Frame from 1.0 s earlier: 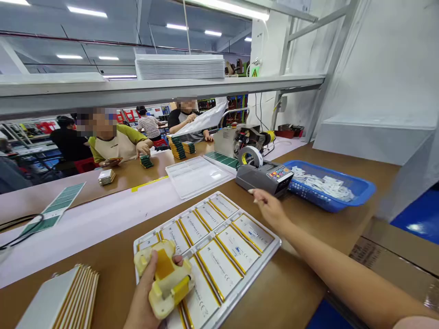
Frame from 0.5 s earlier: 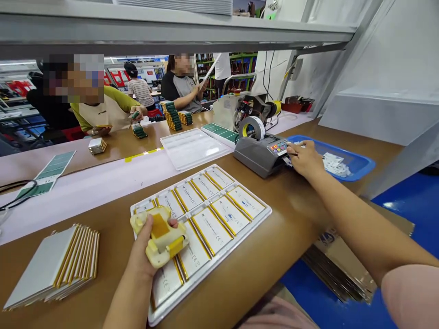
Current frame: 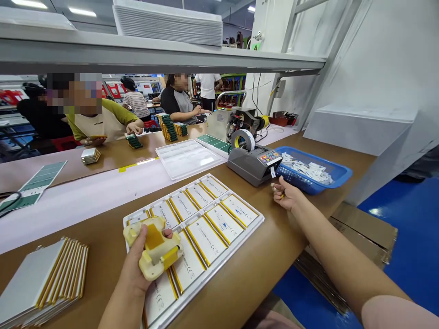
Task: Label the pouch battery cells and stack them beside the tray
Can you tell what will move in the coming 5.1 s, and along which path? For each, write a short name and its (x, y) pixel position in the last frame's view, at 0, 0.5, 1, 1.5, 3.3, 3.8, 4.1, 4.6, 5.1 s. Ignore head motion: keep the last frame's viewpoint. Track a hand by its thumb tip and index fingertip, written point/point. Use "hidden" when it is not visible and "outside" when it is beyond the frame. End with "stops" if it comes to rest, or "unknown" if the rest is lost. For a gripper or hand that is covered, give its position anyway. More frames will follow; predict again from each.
yellow plastic jig: (154, 247) (153, 249) (153, 250) (156, 247) (155, 241) (156, 235) (156, 235) (155, 241) (152, 249)
thin black pick tool: (260, 184) (233, 211) (201, 225) (281, 278) outside (401, 274) (425, 246) (348, 202) hidden
adhesive tape strip: hidden (228, 214) (219, 224) (211, 234) stops
left hand: (152, 228)/(161, 224) (150, 229)/(163, 231) (149, 230)/(163, 231) (150, 228)/(164, 226) (153, 226)/(161, 221) (152, 221)/(162, 217) (153, 224)/(159, 215) (156, 227)/(159, 218) (154, 230)/(159, 226)

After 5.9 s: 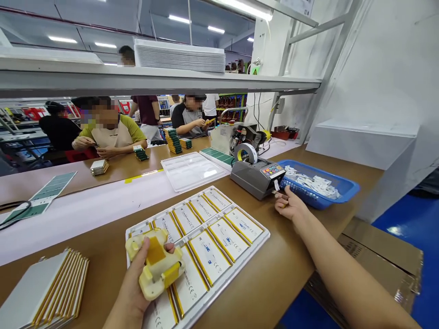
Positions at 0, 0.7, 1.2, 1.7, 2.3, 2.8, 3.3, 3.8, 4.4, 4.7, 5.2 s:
yellow plastic jig: (156, 261) (109, 272) (120, 279) (128, 274) (129, 274) (129, 275) (129, 273) (128, 276) (129, 274) stops
thin black pick tool: hidden (178, 271) (182, 268) (179, 278) stops
left hand: (156, 241)/(164, 238) (97, 256)/(118, 250) (105, 260)/(131, 258) (115, 257)/(137, 256) (116, 255)/(137, 253) (116, 254)/(137, 254) (116, 255)/(139, 255) (116, 254)/(139, 255) (116, 255)/(140, 254) (118, 254)/(139, 253) (120, 252)/(140, 254)
right hand: (284, 188)/(281, 193) (182, 304)/(180, 278) (182, 268)/(177, 261) (186, 313)/(168, 267) stops

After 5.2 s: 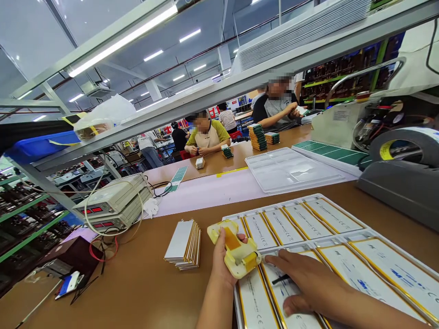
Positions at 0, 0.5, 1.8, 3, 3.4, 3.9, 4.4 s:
right hand: (290, 314)/(266, 261) (289, 314)/(265, 262) (287, 314)/(266, 261) (286, 314)/(265, 261) (283, 309)/(264, 259) stops

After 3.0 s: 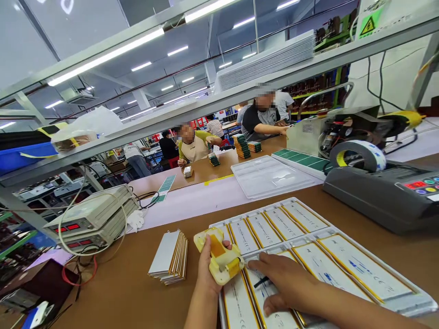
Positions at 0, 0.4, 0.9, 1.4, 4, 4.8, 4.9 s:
yellow plastic jig: (219, 255) (219, 252) (218, 250) (221, 251) (213, 240) (206, 246) (206, 246)
thin black pick tool: (261, 282) (260, 279) (260, 278) (261, 278) hidden (246, 273) (247, 268)
adhesive tape strip: hidden hidden hidden hidden outside (250, 288) (250, 295)
left hand: (212, 237)/(224, 242) (212, 234)/(224, 240) (213, 233)/(225, 239) (214, 233)/(226, 238) (214, 232)/(217, 224) (205, 238)/(211, 234) (205, 238)/(211, 234)
right hand: (267, 318)/(249, 267) (264, 313)/(247, 265) (263, 312)/(248, 265) (264, 309)/(250, 266) outside (244, 299)/(245, 270) (242, 284)/(246, 268)

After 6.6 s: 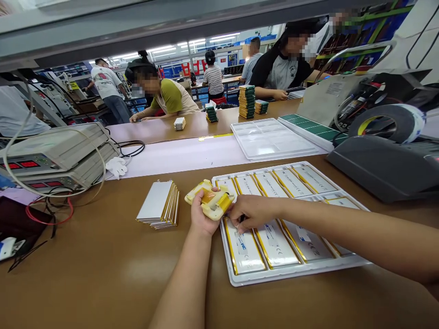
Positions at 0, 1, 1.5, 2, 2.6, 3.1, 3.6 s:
thin black pick tool: (241, 218) (272, 208) (301, 197) (300, 200) (324, 190) (330, 198) (332, 197)
bunch of white tape backing papers: hidden (269, 220) (298, 211) (297, 211) (320, 202) (325, 211) (324, 208)
left hand: (206, 190)/(214, 189) (208, 189)/(211, 185) (209, 188)/(211, 183) (210, 187)/(212, 180) (210, 186)/(213, 179) stops
right hand: (240, 235)/(244, 228) (271, 226)/(275, 219) (299, 213)/(303, 207) (298, 215)/(302, 211) (319, 206)/(326, 201) (325, 213)/(330, 209) (328, 214)/(330, 210)

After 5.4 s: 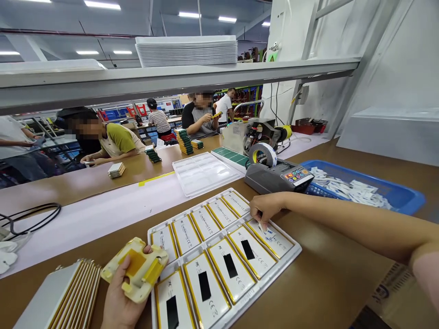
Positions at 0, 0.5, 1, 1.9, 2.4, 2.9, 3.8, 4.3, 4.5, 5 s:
yellow plastic jig: (135, 269) (135, 266) (135, 268) (123, 276) (147, 303) (146, 294) (138, 290) stops
white pouch battery cell with yellow edges: (273, 239) (273, 239) (273, 239) (253, 223) (142, 285) (139, 275) (131, 274) stops
bunch of white tape backing papers: (263, 227) (336, 172) hidden hidden hidden hidden hidden hidden hidden hidden
left hand: (136, 258)/(141, 244) (137, 256)/(142, 242) (138, 258)/(141, 245) (122, 266)/(130, 252) (138, 267)/(154, 257) (122, 268)/(147, 249) (105, 270)/(138, 249) stops
right hand: (266, 233)/(265, 224) (334, 170)/(340, 175) (284, 214)/(290, 217) (246, 219)/(249, 221) (145, 273)/(154, 266) (243, 196)/(244, 196) (239, 205)/(236, 203) stops

